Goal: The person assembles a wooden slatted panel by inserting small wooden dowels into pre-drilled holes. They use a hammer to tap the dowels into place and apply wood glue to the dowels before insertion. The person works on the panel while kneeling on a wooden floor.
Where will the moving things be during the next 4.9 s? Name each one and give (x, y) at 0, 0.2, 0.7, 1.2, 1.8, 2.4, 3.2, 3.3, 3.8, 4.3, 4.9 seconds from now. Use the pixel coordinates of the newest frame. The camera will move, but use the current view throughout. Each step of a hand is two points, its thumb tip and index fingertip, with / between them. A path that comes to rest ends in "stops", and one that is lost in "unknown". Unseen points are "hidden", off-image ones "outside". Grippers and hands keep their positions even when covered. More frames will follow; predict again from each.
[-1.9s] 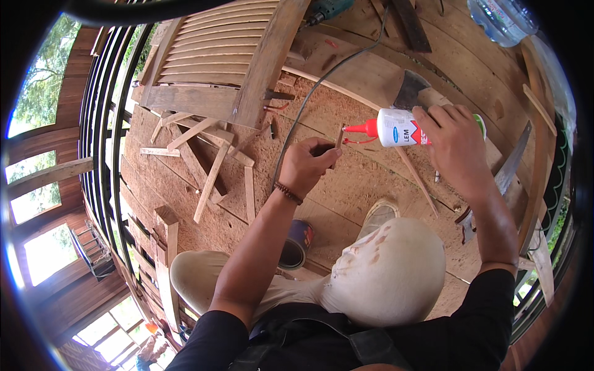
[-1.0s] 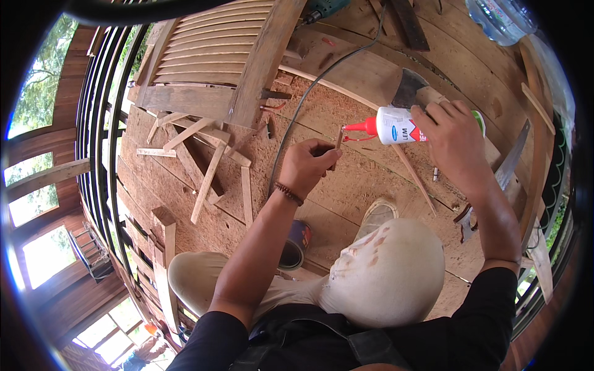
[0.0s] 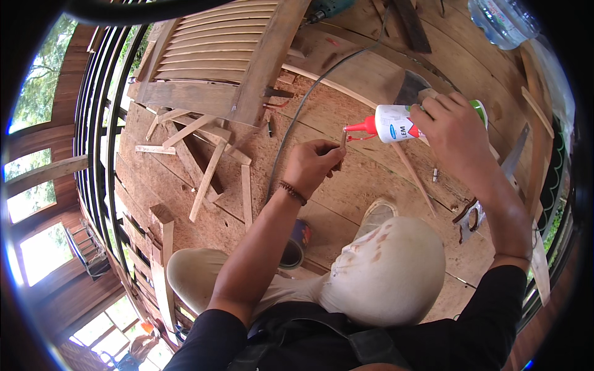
white and green glue bottle with red nozzle: (418, 122) (418, 124) (418, 122) (358, 153) (478, 120) (473, 127) (478, 119) (475, 118) (482, 118) (476, 127) (479, 132)
small wooden dowel: (342, 148) (344, 148) (325, 129) (353, 150) (312, 114) (345, 130) (343, 126) (344, 127) (341, 124) (339, 128) (337, 127)
left hand: (344, 150)/(342, 155) (345, 150)/(343, 155) (327, 132)/(330, 133) (347, 150)/(356, 143) (311, 115)/(314, 113) (342, 132)/(342, 133) (341, 131)/(351, 127) (341, 131)/(352, 125) (337, 129)/(347, 124) (338, 127)/(341, 128) (339, 127)/(339, 129)
right hand: (428, 129)/(419, 114) (427, 130)/(421, 118) (430, 142)/(430, 119) (380, 164)/(373, 130) (451, 124)/(468, 102) (441, 145)/(466, 101) (444, 132)/(466, 96) (443, 130)/(464, 95) (448, 134)/(471, 98) (436, 138)/(465, 95) (437, 142)/(467, 101)

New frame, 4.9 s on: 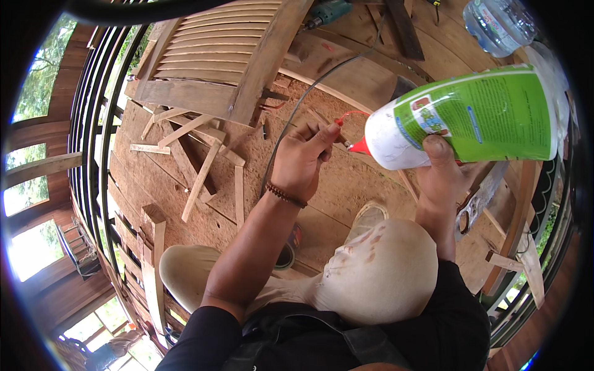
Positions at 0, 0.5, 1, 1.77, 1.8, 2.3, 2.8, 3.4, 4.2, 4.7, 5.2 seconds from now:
white and green glue bottle with red nozzle: (460, 120) (474, 88) (474, 80) (457, 70) stops
small wooden dowel: (329, 128) (329, 124) (331, 136) (323, 135) (320, 134) (310, 146) (289, 113) (281, 110) (277, 108) (275, 106) (268, 110)
left hand: (331, 128)/(332, 130) (323, 129)/(330, 126) (324, 140)/(324, 136) (317, 145)/(319, 141) (314, 144)/(315, 140) (294, 150)/(293, 143) (279, 126)/(268, 130) (262, 133)/(260, 136) (216, 93)/(225, 100) (216, 92)/(229, 98) (206, 109)/(192, 80)
right hand: (425, 138)/(454, 101) (464, 89)/(468, 78) (457, 76)/(457, 74) (420, 60)/(421, 57) (408, 68)/(408, 63) (320, 151)/(317, 138) (303, 120)/(307, 117) (293, 120)/(296, 117) (290, 120)/(293, 118) (286, 118)/(287, 113) (425, 139)/(430, 115)

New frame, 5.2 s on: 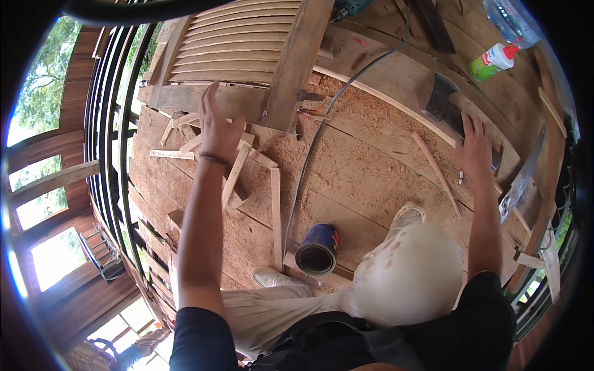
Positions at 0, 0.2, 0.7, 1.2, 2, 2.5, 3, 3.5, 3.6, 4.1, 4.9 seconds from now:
black-handled hatchet: (451, 111) (454, 119) (388, 149) (349, 154) (352, 150) (333, 137) (338, 137) (351, 142) (333, 135) (335, 130) (327, 123)
left hand: (232, 114)/(213, 84) (242, 119)/(250, 74) (258, 110)/(261, 74) (255, 110)/(256, 73) stops
right hand: (460, 137)/(465, 113) (458, 141)/(463, 116) (367, 161)/(381, 153) (326, 157)/(339, 152) (323, 155)/(337, 150) (315, 155)/(330, 148) (316, 155)/(329, 148) (316, 155)/(332, 147) (310, 154)/(328, 145) (315, 157)/(332, 147) (320, 161)/(335, 142)

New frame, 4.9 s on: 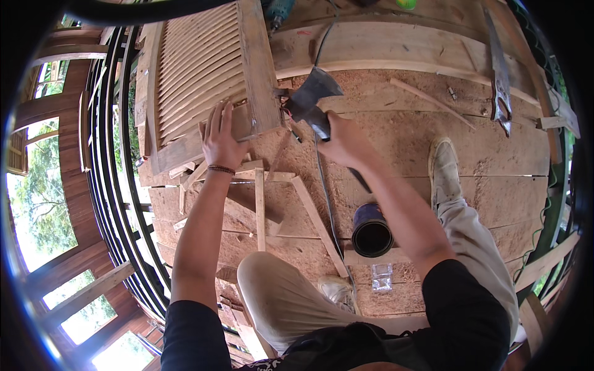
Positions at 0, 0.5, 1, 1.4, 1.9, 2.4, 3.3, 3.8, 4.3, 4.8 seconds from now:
black-handled hatchet: (316, 117) (428, 124) (366, 127) stops
left hand: (249, 135)/(232, 101) (248, 139)/(232, 101) (245, 146)/(217, 113) (244, 151)/(218, 116) (248, 146)/(218, 114) (242, 146)/(218, 115) (282, 118)/(285, 107) (282, 122)/(286, 118) (338, 117)/(341, 114) (372, 114)/(374, 113)
right hand: (327, 144)/(331, 123) (450, 144)/(442, 122) (366, 121)/(360, 110) (304, 112)/(301, 102) (291, 121)/(302, 119) (295, 113)/(300, 111) (409, 116)/(409, 113) (393, 114)/(392, 103) (418, 98)/(417, 91) (456, 65)/(460, 62)

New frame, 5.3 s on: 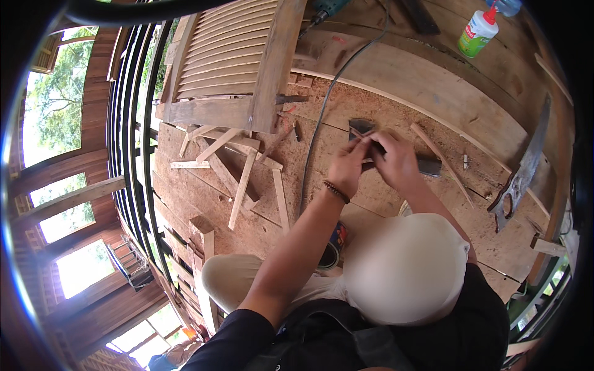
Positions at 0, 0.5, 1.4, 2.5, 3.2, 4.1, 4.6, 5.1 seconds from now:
black-handled hatchet: (390, 154) (379, 153) (376, 139) (328, 149) (318, 147) (391, 143) (404, 142) (347, 167)
short thin wooden stick: (365, 138) (302, 121) (299, 119) (288, 119) (277, 122) (297, 123) (310, 123) hidden
left hand: (366, 140)/(373, 137) (294, 116)/(300, 114) (284, 113)/(291, 111) (279, 111)/(286, 112) (269, 113)/(278, 114) (253, 120)/(259, 129) (305, 131)/(313, 123) (264, 127)/(273, 133)
right hand: (375, 146)/(375, 135) (395, 169)/(397, 149) (361, 165)/(366, 158) (320, 166)/(323, 165) (318, 168)/(319, 157) (396, 174)/(403, 159) (411, 165)/(419, 144) (339, 182)/(343, 168)

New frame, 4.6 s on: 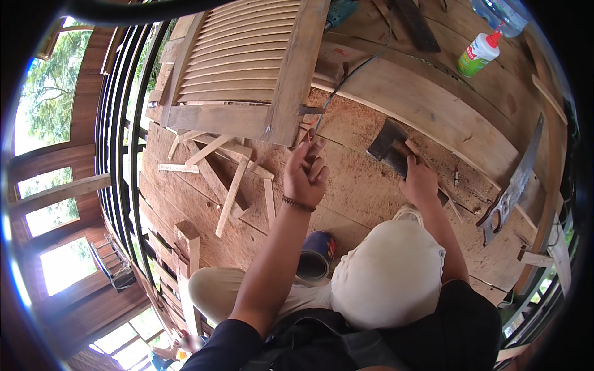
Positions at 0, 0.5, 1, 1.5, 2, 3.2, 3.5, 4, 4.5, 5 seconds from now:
black-handled hatchet: (397, 158) (342, 182) (313, 182) (355, 165) (362, 152) (379, 155) stops
wooden slatted panel: (238, 58) (237, 62) (241, 51) (251, 40) stops
left hand: (302, 143)/(311, 135) (261, 136)/(269, 143) (263, 139)/(274, 144) (303, 138)/(311, 145) (303, 145)/(315, 150) (360, 92)/(363, 98) (303, 25)/(302, 12) outside (324, 1)/outside (330, 4)/outside
right hand: (402, 180)/(411, 161) (334, 196)/(338, 182) (306, 193)/(310, 184) (342, 179)/(342, 171) (360, 165)/(362, 147) (435, 79)/(440, 82) (427, 83)/(436, 90) (426, 105)/(431, 107) outside outside

